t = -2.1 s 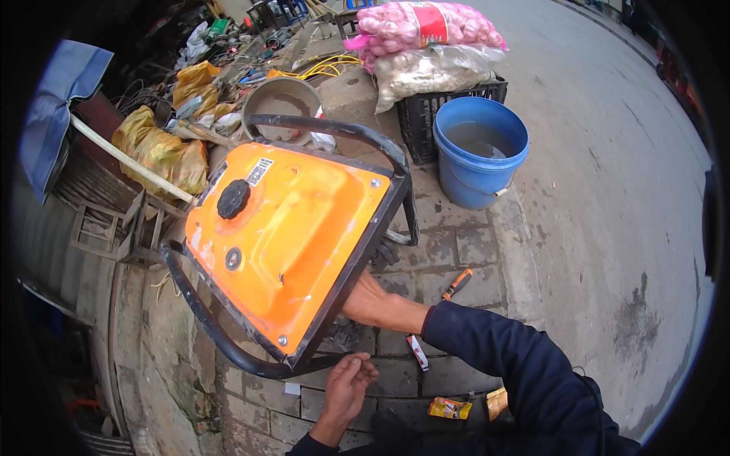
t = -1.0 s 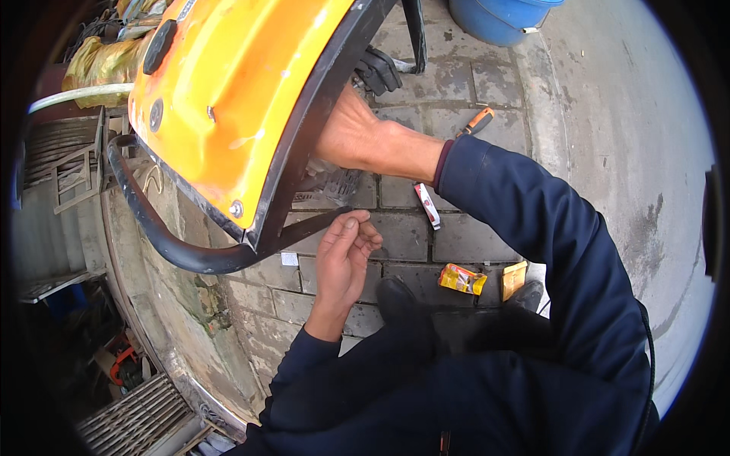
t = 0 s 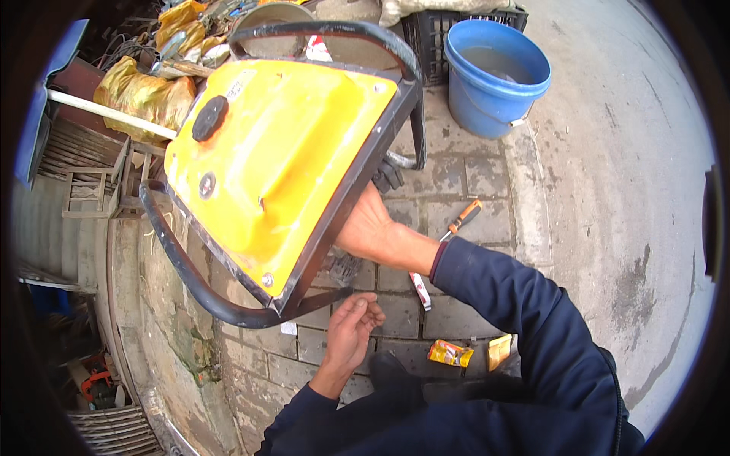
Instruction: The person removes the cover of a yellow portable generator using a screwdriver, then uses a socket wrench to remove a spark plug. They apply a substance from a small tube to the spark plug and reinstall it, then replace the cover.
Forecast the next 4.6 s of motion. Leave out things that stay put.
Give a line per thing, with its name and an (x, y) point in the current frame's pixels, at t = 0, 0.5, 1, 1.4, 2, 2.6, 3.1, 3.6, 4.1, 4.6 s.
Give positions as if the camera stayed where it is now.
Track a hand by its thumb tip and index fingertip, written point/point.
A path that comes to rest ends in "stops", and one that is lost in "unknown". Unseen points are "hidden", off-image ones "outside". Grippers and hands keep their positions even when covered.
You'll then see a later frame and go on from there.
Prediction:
red and white spark plug box: (421, 291) (421, 291) (421, 291) (421, 291) (421, 291) (413, 291) (396, 292) (415, 313) (404, 318) (383, 303)
spark plug with sooty tip: hidden hidden hidden hidden (449, 289) (444, 305) stops
right hand: (320, 213)/(308, 191) (319, 219)/(305, 198) (323, 217)/(313, 199) (352, 203)/(349, 184) (458, 278)/(461, 282) (454, 302)/(455, 298) (422, 288)/(416, 293) (408, 293)/(401, 302) (402, 296)/(397, 308) (418, 283)/(410, 286)

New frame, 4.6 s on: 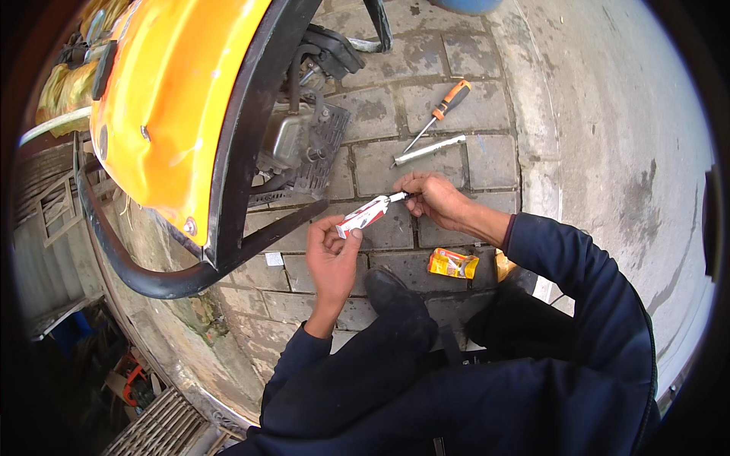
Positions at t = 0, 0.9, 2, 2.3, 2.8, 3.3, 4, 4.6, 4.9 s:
red and white spark plug box: (363, 215) (375, 187) stops
spark plug with shiny black body: (399, 196) (379, 212) (380, 230) (379, 232) (378, 226) (376, 217) (311, 176) (276, 115) hidden
small cardboard sleeve: hidden (386, 200) (382, 203) (384, 205) (424, 172) (425, 181) hidden hidden hidden
left hand: (357, 232)/(343, 220) (385, 221)/(375, 194) (378, 230)/(381, 225) (380, 231)/(381, 228) (383, 234)/(379, 225) (380, 226)/(376, 217) (294, 184)/(310, 165) (284, 163)/(299, 142) (322, 214)/(332, 200)
right hand: (404, 184)/(395, 188) (385, 210)/(378, 200) (375, 209)/(381, 213) (377, 208)/(383, 210) (424, 178)/(428, 167) (427, 185)/(435, 173) (341, 192)/(343, 178) (294, 107)/(308, 107) (275, 102)/(277, 105)

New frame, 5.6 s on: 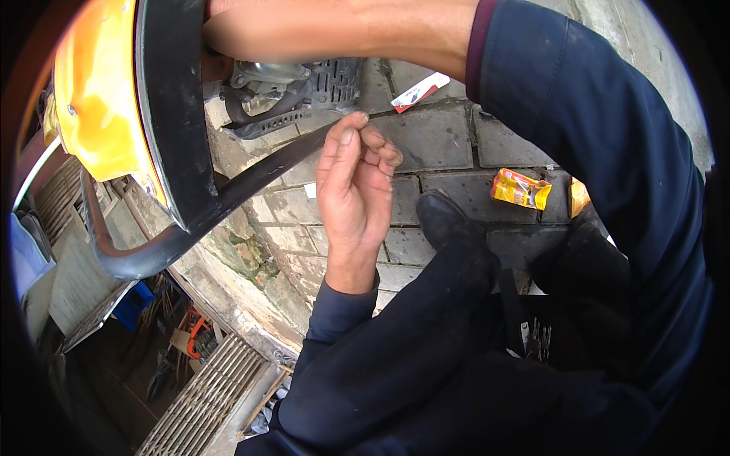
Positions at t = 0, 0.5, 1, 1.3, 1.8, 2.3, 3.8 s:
left hand: (342, 136)/(357, 114) (351, 135)/(363, 117) stops
right hand: (232, 23)/(239, 23) (235, 38)/(236, 29) (231, 39)/(228, 32) (231, 41)/(222, 32) (222, 57)/(222, 42) (234, 46)/(232, 41) (241, 52)/(235, 40)

